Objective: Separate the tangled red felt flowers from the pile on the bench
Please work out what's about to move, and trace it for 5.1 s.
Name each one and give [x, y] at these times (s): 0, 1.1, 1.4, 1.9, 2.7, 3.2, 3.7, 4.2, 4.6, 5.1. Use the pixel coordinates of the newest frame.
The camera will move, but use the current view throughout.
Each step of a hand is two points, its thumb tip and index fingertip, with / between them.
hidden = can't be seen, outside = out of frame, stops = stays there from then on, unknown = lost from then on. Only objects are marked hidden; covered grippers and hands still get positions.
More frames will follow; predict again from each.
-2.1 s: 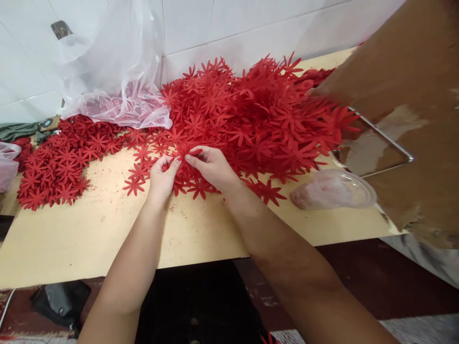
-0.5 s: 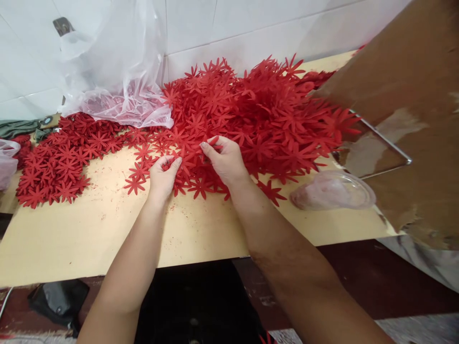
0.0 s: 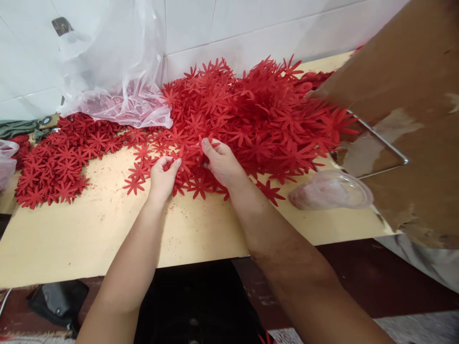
small stack of red felt flowers: [184, 155] [170, 151] [178, 152] [188, 156] [182, 156] [180, 157] [186, 153] [184, 156] [185, 152] [176, 172]
left hand: [181, 159]/[177, 165] [171, 153]/[165, 161] [176, 155]/[171, 160] [190, 156]/[182, 156] [183, 157]/[178, 158] [184, 158]/[179, 157] [186, 159]/[184, 158] [184, 161]/[180, 150] [181, 156]/[178, 153] [156, 145]/[171, 153]
right hand: [202, 138]/[201, 149] [194, 152]/[198, 150] [194, 145]/[203, 155] [193, 148]/[207, 162] [181, 159]/[196, 168] [183, 157]/[181, 155] [194, 148]/[197, 151] [203, 144]/[196, 140] [193, 151]/[190, 151] [168, 175]/[168, 166]

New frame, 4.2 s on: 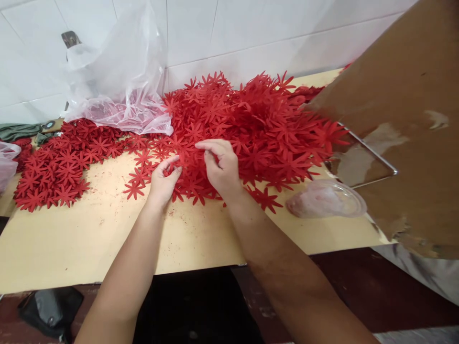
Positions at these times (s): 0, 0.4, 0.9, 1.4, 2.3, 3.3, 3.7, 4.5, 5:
small stack of red felt flowers: [184, 162] [185, 158] [176, 177] [182, 158] [183, 163] [183, 159] [183, 157] [178, 154] [183, 154]
left hand: [184, 167]/[181, 156] [181, 162]/[178, 159] [157, 151]/[172, 158] [186, 164]/[183, 165] [186, 166]/[181, 166] [179, 158]/[181, 165] [180, 158]/[178, 177] [177, 159]/[179, 168] [180, 160]/[178, 153]
right hand: [203, 151]/[196, 147] [193, 158]/[190, 158] [168, 180]/[168, 172] [184, 161]/[192, 172] [205, 143]/[207, 157] [189, 159]/[190, 162] [188, 158]/[195, 162] [206, 140]/[211, 156] [185, 159]/[187, 160]

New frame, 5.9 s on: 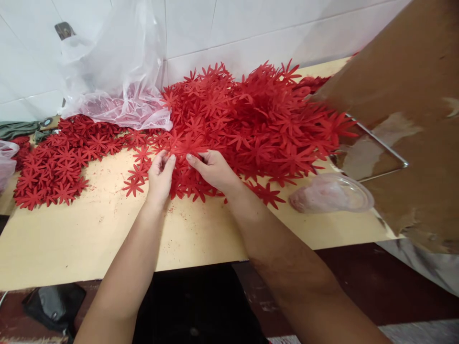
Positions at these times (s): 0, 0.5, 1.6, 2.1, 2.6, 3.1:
small stack of red felt flowers: [179, 149] [176, 154] [185, 152] [183, 150] [187, 155] hidden
left hand: [177, 155]/[173, 151] [175, 154]/[171, 163] [177, 156]/[174, 151] [178, 159]/[179, 162] [173, 163]/[168, 149] [138, 169]/[129, 162]
right hand: [183, 157]/[191, 168] [180, 173]/[180, 167] [188, 155]/[196, 156] [193, 147]/[203, 162] [203, 141]/[210, 151] [218, 143]/[227, 135]

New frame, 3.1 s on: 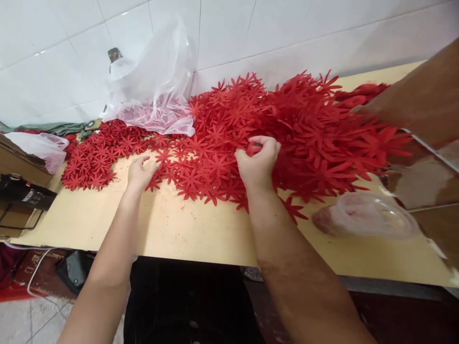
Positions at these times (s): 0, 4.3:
left hand: [159, 166]/[152, 160] [182, 165]/[195, 160]
right hand: [239, 149]/[249, 142] [208, 149]/[185, 143]

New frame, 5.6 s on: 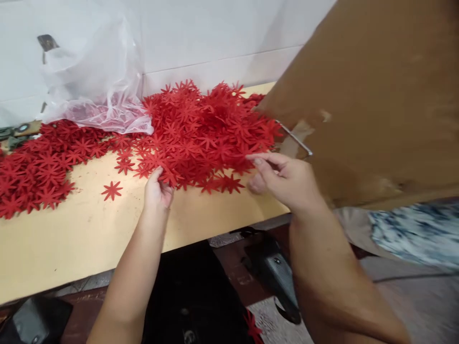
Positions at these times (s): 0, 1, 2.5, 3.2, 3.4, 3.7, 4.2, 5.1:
small stack of red felt flowers: [170, 175] [178, 178] [179, 168] [172, 165] [173, 165] [172, 164] [176, 161] [172, 173]
left hand: [162, 169]/[163, 167] [171, 170]/[170, 168] [181, 165]/[174, 165] [169, 166]/[169, 167] [169, 166]/[169, 165] [168, 166]/[169, 166] [173, 163]/[172, 167] [160, 159]/[166, 162]

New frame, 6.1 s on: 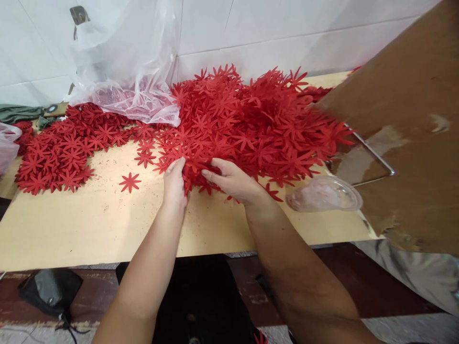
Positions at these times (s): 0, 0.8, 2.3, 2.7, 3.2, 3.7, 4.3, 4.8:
small stack of red felt flowers: [195, 170] [208, 158] [210, 156] [209, 156] [209, 165] [203, 157] [210, 151] [198, 154]
left hand: [185, 157]/[187, 158] [208, 160]/[205, 158] [212, 163]/[210, 153] [206, 158]/[207, 152] [182, 154]/[186, 155] [190, 154]/[187, 155] [210, 156]/[207, 156] [191, 153]/[192, 155]
right hand: [198, 170]/[200, 172] [207, 152]/[213, 172] [209, 154]/[213, 170] [205, 159]/[216, 172] [207, 166]/[212, 172] [213, 157]/[214, 158] [206, 148]/[218, 169] [199, 161]/[203, 172]

